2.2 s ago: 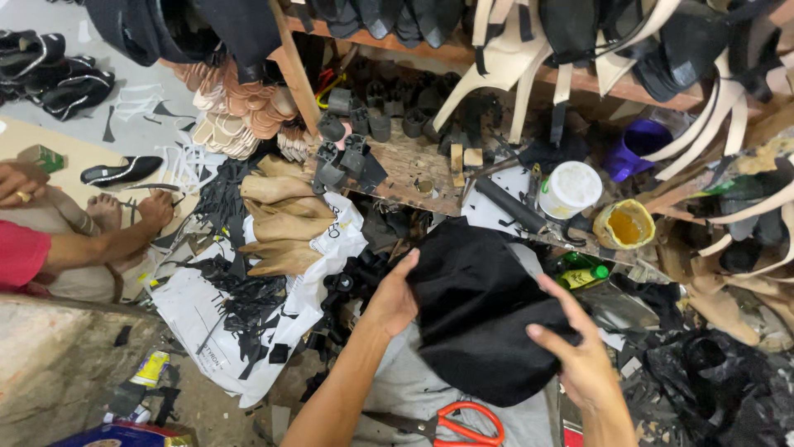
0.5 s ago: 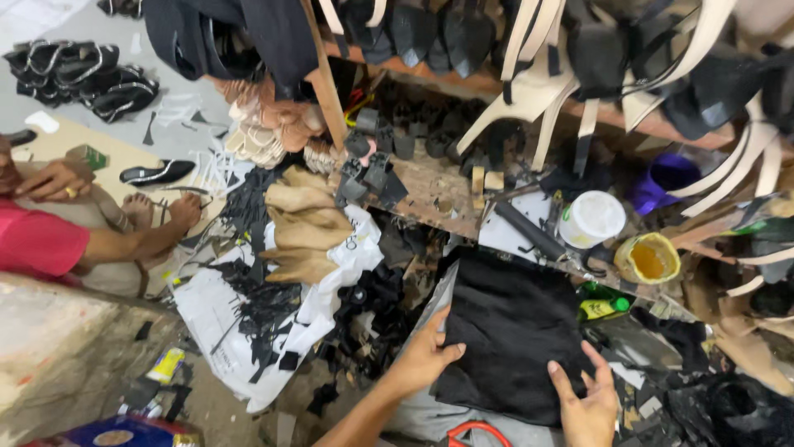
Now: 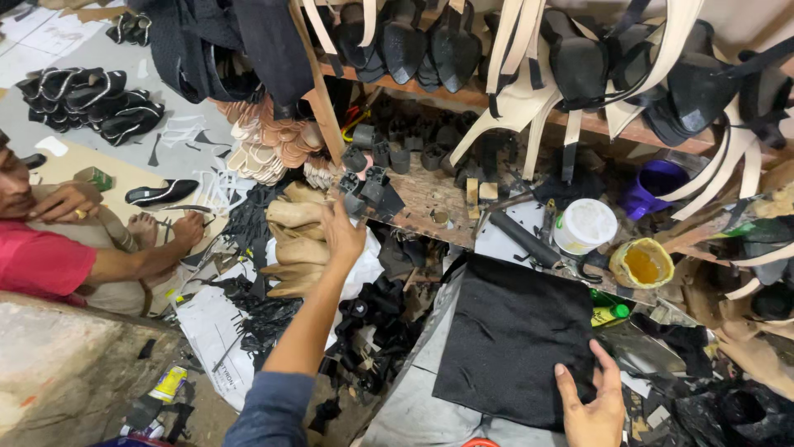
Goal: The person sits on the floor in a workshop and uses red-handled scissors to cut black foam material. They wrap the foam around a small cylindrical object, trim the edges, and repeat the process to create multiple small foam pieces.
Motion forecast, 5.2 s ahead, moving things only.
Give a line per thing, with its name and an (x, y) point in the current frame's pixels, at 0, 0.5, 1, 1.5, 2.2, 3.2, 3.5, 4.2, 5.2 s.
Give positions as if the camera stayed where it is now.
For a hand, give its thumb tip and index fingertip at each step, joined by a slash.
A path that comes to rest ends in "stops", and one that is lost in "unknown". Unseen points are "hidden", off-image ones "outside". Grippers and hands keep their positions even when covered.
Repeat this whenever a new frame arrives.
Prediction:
black foam sheet: (516, 341) (525, 338) (522, 335) (493, 289) (493, 289) (547, 295) (552, 321) stops
small dark grey heel block: (355, 205) (359, 211) (354, 200) (356, 209) (353, 211) (464, 298) (490, 340) (528, 346) (505, 357)
left hand: (369, 210)/(343, 175) (378, 203)/(352, 178) (374, 194)/(349, 171) (374, 207)/(345, 177) (368, 200)/(343, 183) (457, 293)/(465, 281) (489, 344)/(491, 320) (486, 350)/(493, 325) (478, 367)/(488, 339)
right hand: (558, 370)/(594, 344) (566, 377)/(597, 347) (565, 373)/(594, 344) (526, 287)/(543, 250) (361, 203)/(333, 178) (537, 336)/(529, 304) (547, 375)/(536, 347) (516, 364)/(538, 333) (486, 379)/(508, 322)

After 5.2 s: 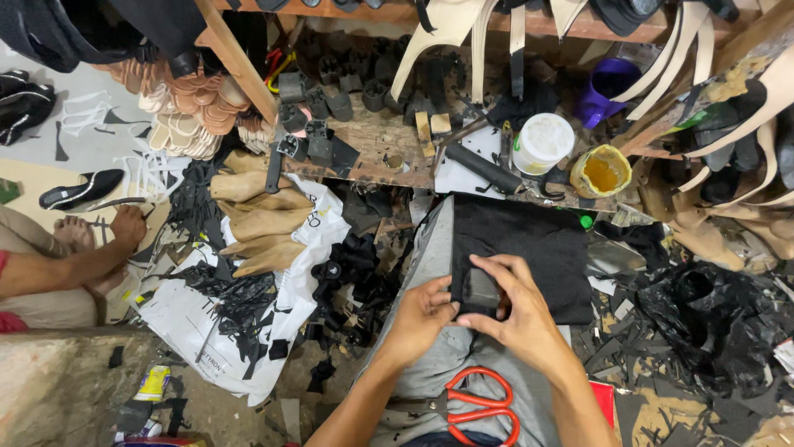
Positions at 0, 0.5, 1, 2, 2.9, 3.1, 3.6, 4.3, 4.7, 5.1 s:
black foam sheet: (521, 252) (523, 254) (523, 255) (524, 255) (525, 259) (528, 261) (527, 263) (536, 274) stops
red-handled scissors: (455, 405) (455, 405) (455, 405) (455, 405) (455, 405) (466, 402) (574, 428) (547, 390) (543, 389) (552, 387)
small dark grey heel block: (480, 291) (474, 290) (476, 291) (479, 291) (469, 289) (469, 290) (471, 293) (478, 316) stops
left hand: (456, 306)/(462, 276) (457, 307)/(463, 282) (456, 308)/(464, 282) (444, 280)/(458, 283) (471, 291)/(473, 279) (471, 291)/(470, 281) (476, 294)/(474, 279) (483, 321)/(479, 306) stops
right hand: (463, 317)/(477, 258) (474, 315)/(482, 264) (475, 316)/(477, 275) (476, 315)/(479, 273) (488, 361)/(493, 341) (477, 420)/(456, 393) outside/(526, 425) (502, 399)/(495, 435) stops

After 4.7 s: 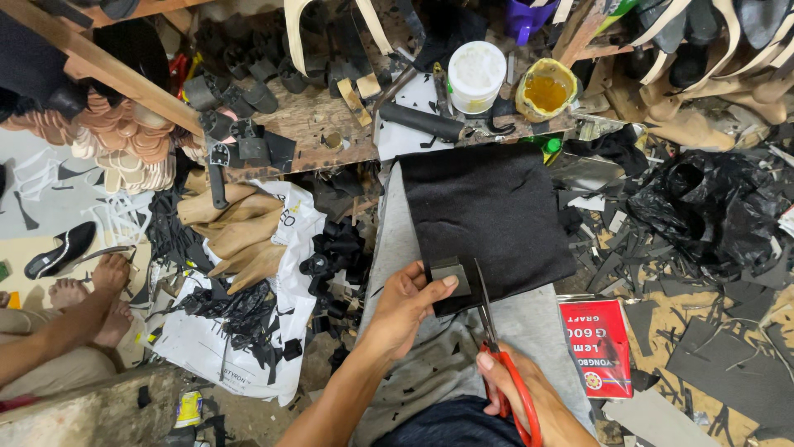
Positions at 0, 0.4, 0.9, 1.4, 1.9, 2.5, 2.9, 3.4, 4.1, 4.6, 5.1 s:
red-handled scissors: (494, 348) (495, 349) (500, 355) (493, 334) (491, 332) (491, 340) (493, 332) (497, 334) (500, 338) stops
small dark grey heel block: (448, 277) (448, 276) (445, 279) (449, 290) (449, 293) (448, 296) (453, 305) (446, 303) (430, 327) (289, 145) (293, 120)
left hand: (451, 282)/(449, 266) (450, 281)/(448, 266) (447, 280)/(447, 266) (453, 292)/(451, 278) (452, 294)/(452, 278) (450, 297)/(449, 281) (455, 310)/(455, 288) (438, 302)/(425, 268) (438, 347)/(430, 306) (306, 143)/(273, 113) (398, 212)/(377, 165)
right hand: (485, 352)/(491, 387) (487, 352)/(494, 389) (493, 353)/(502, 396) (485, 332)/(488, 367) (490, 339)/(485, 371) (485, 340)/(488, 376) (486, 330)/(492, 370) (489, 333)/(497, 373) (494, 333)/(503, 375) (497, 327)/(502, 355) (496, 339)/(503, 368)

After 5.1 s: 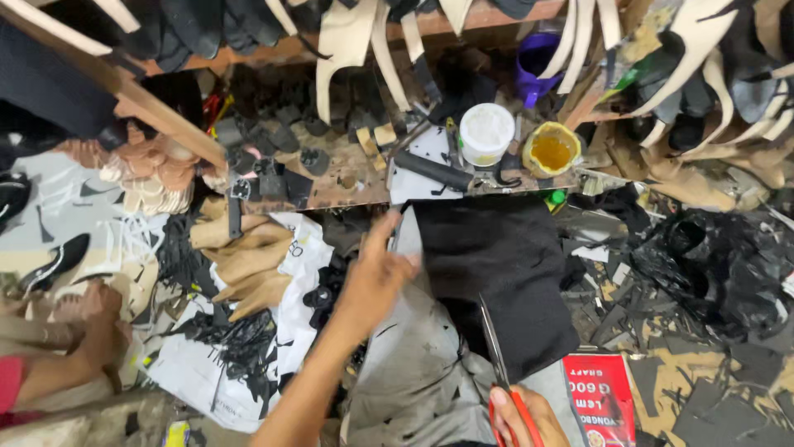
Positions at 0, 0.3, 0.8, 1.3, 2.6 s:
black foam sheet: (494, 283) (489, 280) (493, 277) (469, 259) (469, 248)
red-handled scissors: (506, 387) (508, 389) (492, 366) (468, 330) (470, 327)
left hand: (406, 256)/(389, 209) (467, 312)/(453, 250) (477, 341)/(450, 258) (438, 291)/(416, 238) (445, 292)/(416, 213)
right hand: (497, 389)/(503, 420) (502, 394)/(505, 423) (484, 367)/(488, 403) (458, 333)/(462, 363) (458, 327)/(462, 352)

